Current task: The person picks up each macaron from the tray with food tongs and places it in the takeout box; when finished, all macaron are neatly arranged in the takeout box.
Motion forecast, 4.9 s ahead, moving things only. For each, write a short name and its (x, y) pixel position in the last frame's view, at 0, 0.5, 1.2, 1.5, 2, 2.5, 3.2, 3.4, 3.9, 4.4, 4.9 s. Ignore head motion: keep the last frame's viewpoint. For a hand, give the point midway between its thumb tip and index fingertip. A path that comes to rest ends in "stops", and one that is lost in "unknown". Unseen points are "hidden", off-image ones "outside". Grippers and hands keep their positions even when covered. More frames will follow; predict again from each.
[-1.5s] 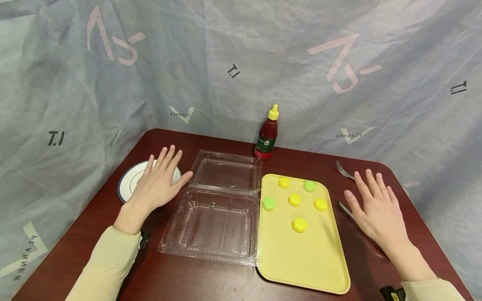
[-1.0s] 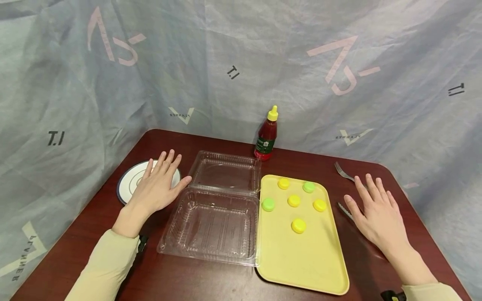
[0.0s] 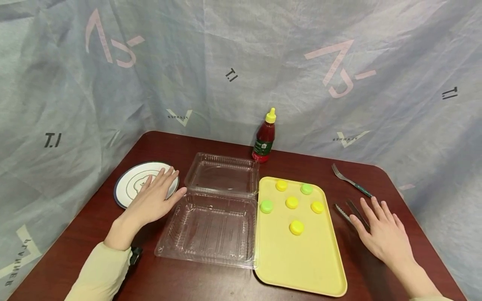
metal food tongs: (363, 230) (363, 230) (362, 228) (361, 227) (362, 226) (367, 217) (361, 204) (357, 204) (348, 212) (343, 213) (342, 213)
left hand: (184, 180) (184, 187) (185, 196) stops
right hand: (359, 209) (364, 218) (362, 225) (361, 225) (362, 224) (366, 216) (361, 205) (356, 205) (346, 214) (343, 217) (341, 217)

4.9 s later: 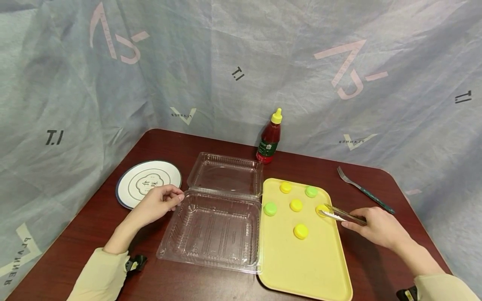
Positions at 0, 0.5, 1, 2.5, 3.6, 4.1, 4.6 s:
metal food tongs: (349, 218) (349, 218) (346, 210) (273, 199) (227, 212) (222, 214) (220, 214)
yellow macaron: (322, 210) (322, 209) (319, 201) (248, 196) (205, 213) (201, 215) (199, 215)
right hand: (347, 222) (347, 221) (344, 214) (276, 204) (233, 216) (229, 218) (225, 217)

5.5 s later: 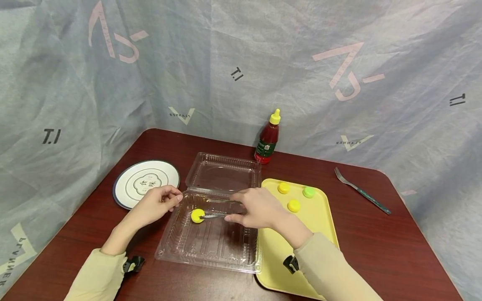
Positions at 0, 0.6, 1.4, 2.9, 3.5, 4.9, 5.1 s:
metal food tongs: (224, 208) (258, 199) (311, 215) (325, 236) (324, 236) (317, 219) (312, 215)
yellow macaron: (299, 231) (299, 231) (299, 231) (298, 231) (298, 230) (291, 215) (285, 210)
right hand: (231, 209) (263, 204) (309, 219) (325, 241) (326, 243) (318, 223) (312, 218)

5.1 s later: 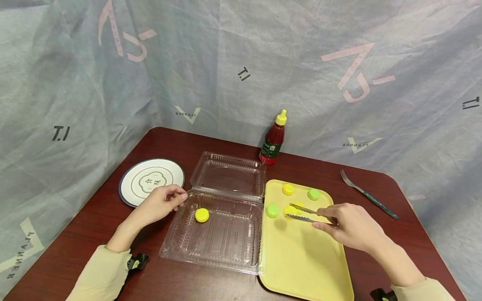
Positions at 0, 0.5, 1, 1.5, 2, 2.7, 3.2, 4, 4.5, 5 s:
metal food tongs: (317, 217) (289, 209) (254, 210) (231, 220) (219, 230) (214, 234) (215, 234) (217, 232) (224, 225) (246, 208)
yellow macaron: (290, 212) (263, 206) (232, 210) (209, 223) (198, 234) (194, 239) stops
right hand: (317, 221) (292, 214) (259, 215) (235, 221) (227, 234) (223, 239) (225, 238) (222, 236) (230, 226) (251, 210)

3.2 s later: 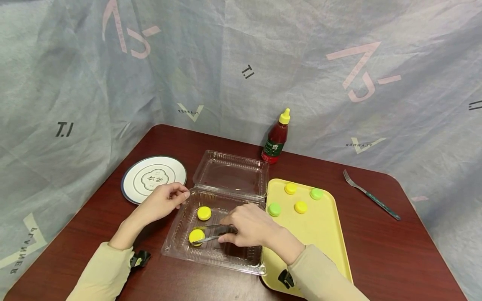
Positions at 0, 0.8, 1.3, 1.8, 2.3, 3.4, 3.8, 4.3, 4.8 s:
metal food tongs: (217, 232) (219, 231) (227, 224) (249, 207) (274, 201) (323, 206) (325, 211) stops
right hand: (227, 237) (224, 235) (233, 225) (254, 209) (281, 207) (322, 210) (325, 214) stops

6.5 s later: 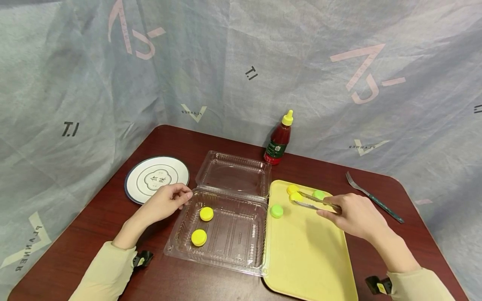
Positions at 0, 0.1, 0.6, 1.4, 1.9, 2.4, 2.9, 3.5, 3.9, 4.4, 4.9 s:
metal food tongs: (323, 205) (320, 202) (304, 197) (269, 206) (257, 213) (251, 216) (249, 217) (249, 217) (249, 217) (250, 214) (258, 207)
yellow macaron: (296, 198) (293, 197) (279, 192) (245, 202) (233, 212) (229, 216) stops
right hand: (325, 214) (322, 212) (305, 201) (278, 213) (262, 218) (260, 222) (257, 223) (257, 222) (256, 223) (256, 219) (267, 213)

